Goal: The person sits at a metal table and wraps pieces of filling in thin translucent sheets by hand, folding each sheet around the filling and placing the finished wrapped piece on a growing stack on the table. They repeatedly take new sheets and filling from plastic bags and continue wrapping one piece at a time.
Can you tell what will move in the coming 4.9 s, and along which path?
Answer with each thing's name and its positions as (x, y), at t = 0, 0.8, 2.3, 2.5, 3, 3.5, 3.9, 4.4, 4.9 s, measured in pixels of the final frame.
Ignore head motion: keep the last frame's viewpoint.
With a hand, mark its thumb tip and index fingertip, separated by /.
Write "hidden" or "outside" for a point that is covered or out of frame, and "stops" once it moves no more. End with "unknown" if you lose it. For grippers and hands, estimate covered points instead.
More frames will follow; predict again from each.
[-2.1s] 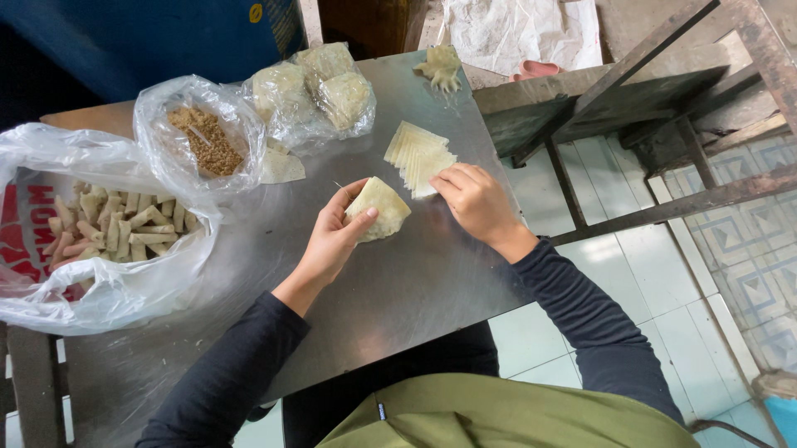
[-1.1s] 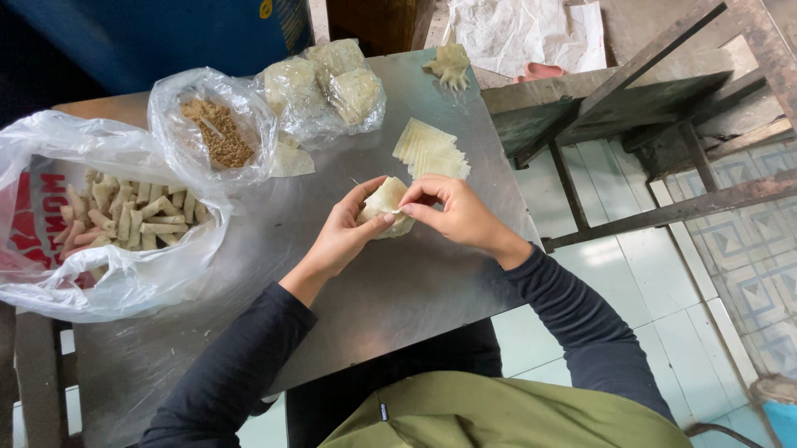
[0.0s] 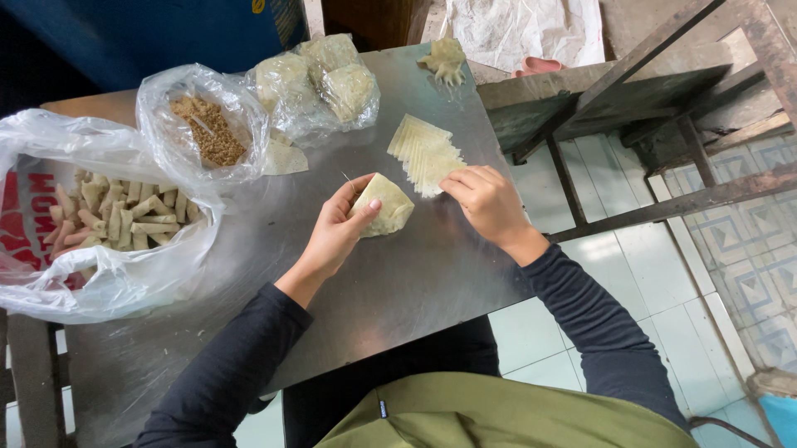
thin translucent wrapper sheet: hidden hidden hidden hidden hidden hidden hidden (405, 192) (440, 183)
left hand: (378, 201)/(379, 178) (384, 213)/(382, 178) (382, 206)/(387, 187) (382, 205)/(387, 187) (360, 192)/(385, 184) (389, 229)/(386, 180) (392, 216)/(386, 181) (386, 212)/(390, 183) (381, 207)/(384, 181)
right hand: (458, 191)/(444, 184) (405, 216)/(399, 211) (452, 197)/(441, 189) (451, 197)/(440, 187) (398, 233)/(394, 210) (407, 217)/(400, 213) (397, 211)/(395, 207) (417, 192)/(415, 189) (459, 194)/(449, 186)

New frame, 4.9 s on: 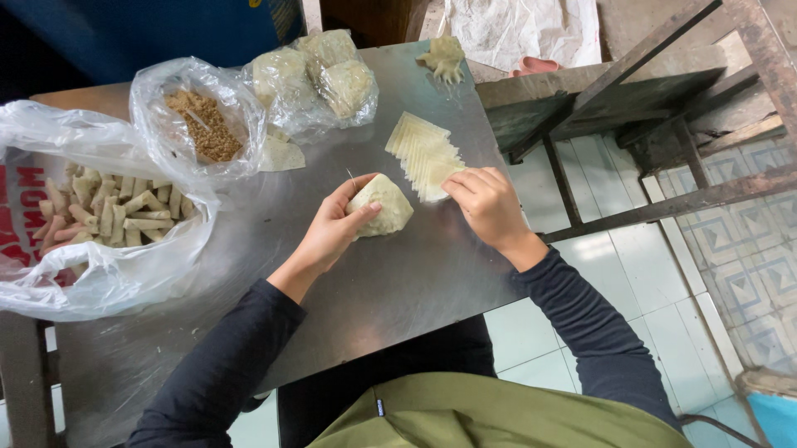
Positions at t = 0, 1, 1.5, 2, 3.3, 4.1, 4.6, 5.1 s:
thin translucent wrapper sheet: hidden (382, 194) (422, 183) (443, 187) (276, 189) stops
thin translucent wrapper sheet: hidden hidden hidden hidden (407, 185) (442, 188) stops
right hand: (456, 193)/(447, 185) (402, 200)/(397, 196) (438, 178)/(429, 171) (452, 172)/(445, 168) (421, 179)/(412, 171) (462, 201)/(450, 195) (432, 225)/(432, 200) (398, 206)/(390, 204)

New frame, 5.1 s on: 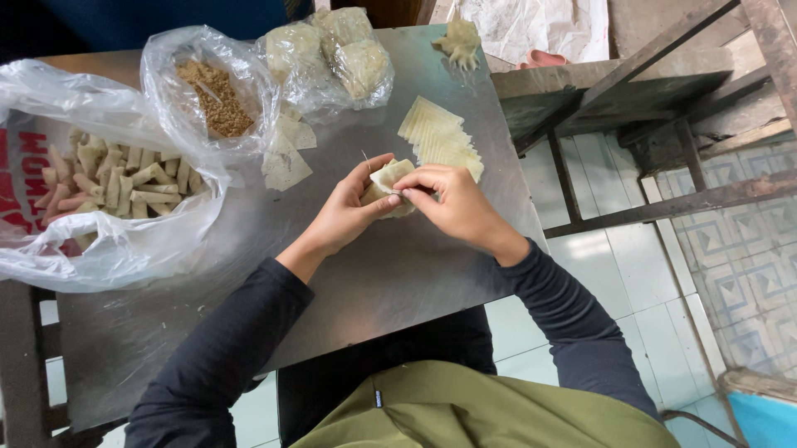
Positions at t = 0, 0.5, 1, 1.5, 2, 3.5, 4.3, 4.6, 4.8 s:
thin translucent wrapper sheet: (392, 175) (392, 174) (392, 173) (385, 178) (482, 125) (472, 173) hidden hidden hidden
thin translucent wrapper sheet: hidden hidden hidden hidden hidden (398, 179) (336, 120) (317, 148) (317, 148)
thin translucent wrapper sheet: hidden hidden hidden hidden hidden hidden hidden (396, 174) (410, 154)
left hand: (397, 197)/(393, 157) (401, 202)/(394, 156) (398, 198)/(393, 154) (393, 187)/(391, 160) (384, 176)/(385, 161) (398, 205)/(400, 161) (390, 183)/(388, 148) stops
right hand: (407, 192)/(399, 189) (405, 191)/(397, 189) (402, 193)/(396, 191) (399, 192)/(403, 184) (485, 143)/(481, 135) (406, 188)/(403, 187) (393, 117)/(379, 93) (410, 166)/(407, 156) (417, 137)/(412, 135)

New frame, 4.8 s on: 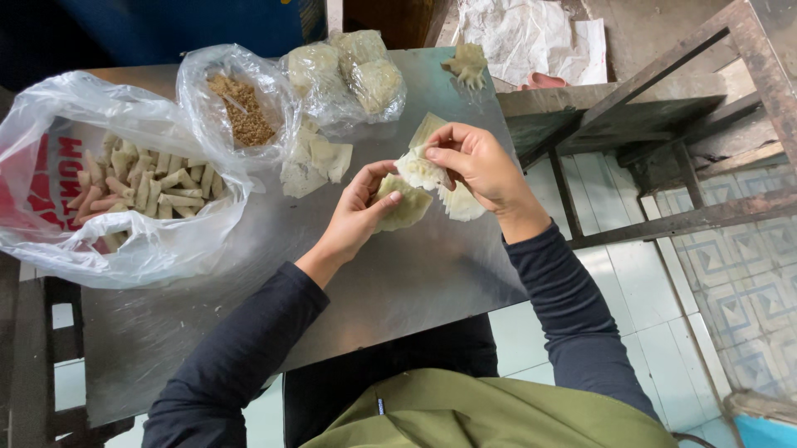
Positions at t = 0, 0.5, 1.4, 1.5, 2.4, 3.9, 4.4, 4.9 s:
bundle of pale rice paper sheets: (401, 203) (398, 203) (405, 214) (404, 212) (413, 219) stops
thin translucent wrapper sheet: (420, 168) (318, 155) (318, 155) (318, 155) (318, 155) (318, 155) (318, 155) hidden
thin translucent wrapper sheet: hidden hidden hidden hidden hidden (474, 212) (472, 209) (341, 142)
left hand: (400, 195)/(401, 164) (379, 206)/(402, 164) (400, 214)/(406, 173) (398, 213)/(404, 174) (389, 245)/(410, 180) (394, 239)/(410, 183) (395, 240)/(411, 186) (407, 228)/(418, 184)
right hand: (427, 152)/(422, 150) (414, 220)/(410, 202) (492, 201)/(480, 190) (486, 215)/(472, 205) (477, 220)/(477, 206) (489, 229)/(476, 216) (483, 219)/(478, 212) (426, 211)/(420, 185)

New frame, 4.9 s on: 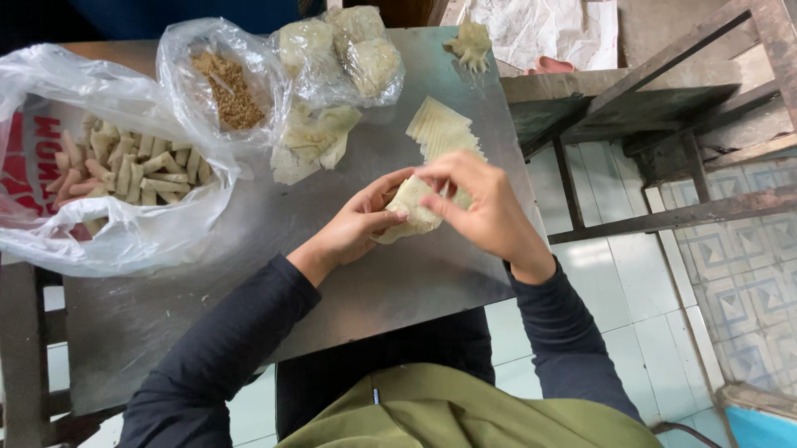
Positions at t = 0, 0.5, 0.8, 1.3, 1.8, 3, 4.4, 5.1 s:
bundle of pale rice paper sheets: (410, 209) (412, 211) (412, 217) (408, 222) (408, 217) (335, 181) (341, 181) (307, 232)
thin translucent wrapper sheet: (418, 199) (434, 194) (449, 198) (481, 189) (481, 189) (481, 189) (481, 189) hidden
lacy translucent wrapper sheet: hidden hidden hidden (428, 211) (426, 204) (374, 140) (372, 175) (372, 175)
thin translucent wrapper sheet: hidden hidden hidden hidden hidden hidden (353, 171) (397, 155)
left hand: (404, 217)/(417, 171) (409, 220)/(416, 174) (405, 220)/(418, 180) (410, 213)/(419, 185) (411, 219)/(413, 176) (328, 166)/(323, 150) (327, 163)/(331, 151) (316, 210)/(313, 189)
right hand: (422, 200)/(417, 172) (456, 188)/(445, 192) (471, 184)/(461, 183) (431, 220)/(430, 216) (434, 209)/(433, 206) (386, 156)/(385, 149) (386, 151)/(387, 149) (406, 143)/(403, 142)

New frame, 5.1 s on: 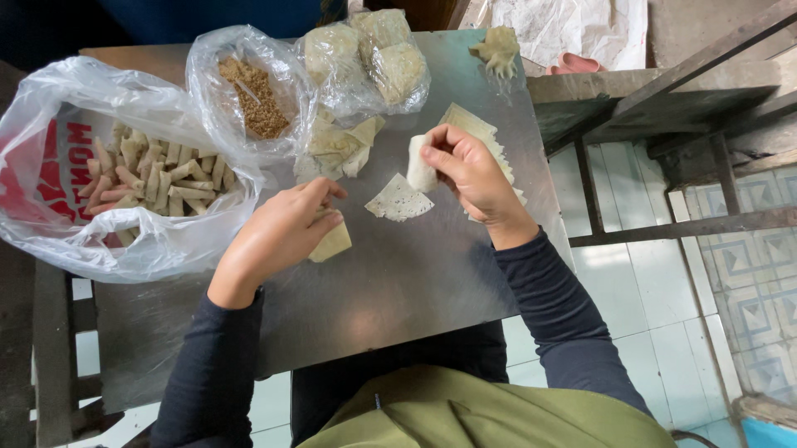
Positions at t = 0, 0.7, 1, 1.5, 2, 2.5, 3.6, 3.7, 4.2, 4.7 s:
bundle of pale rice paper sheets: (327, 238) (301, 232) (301, 232) (301, 232) (301, 232) (301, 232) (324, 234) (328, 240) (337, 249) (335, 88)
lacy translucent wrapper sheet: (398, 200) (412, 202) (432, 206) (499, 194) (498, 213) (496, 216) (500, 211) stops
thin translucent wrapper sheet: (421, 163) (485, 218) (492, 216) (504, 220) hidden hidden hidden hidden hidden hidden
left hand: (337, 216)/(334, 194) (389, 201)/(380, 195) (415, 201)/(410, 186) (484, 212)/(489, 187) (479, 227)/(478, 199) (476, 233)/(471, 204) (337, 232)/(307, 206) (343, 239)/(311, 208) (345, 245)/(317, 223) (312, 84)/(300, 54)
right hand: (429, 149)/(425, 148) (491, 204)/(484, 194) (496, 207)/(503, 193) (510, 198)/(508, 179) (509, 207)/(509, 204) (510, 205)/(510, 201) (521, 85)/(497, 47) (522, 82)/(495, 48) (518, 81)/(499, 66) (497, 76)/(510, 43)

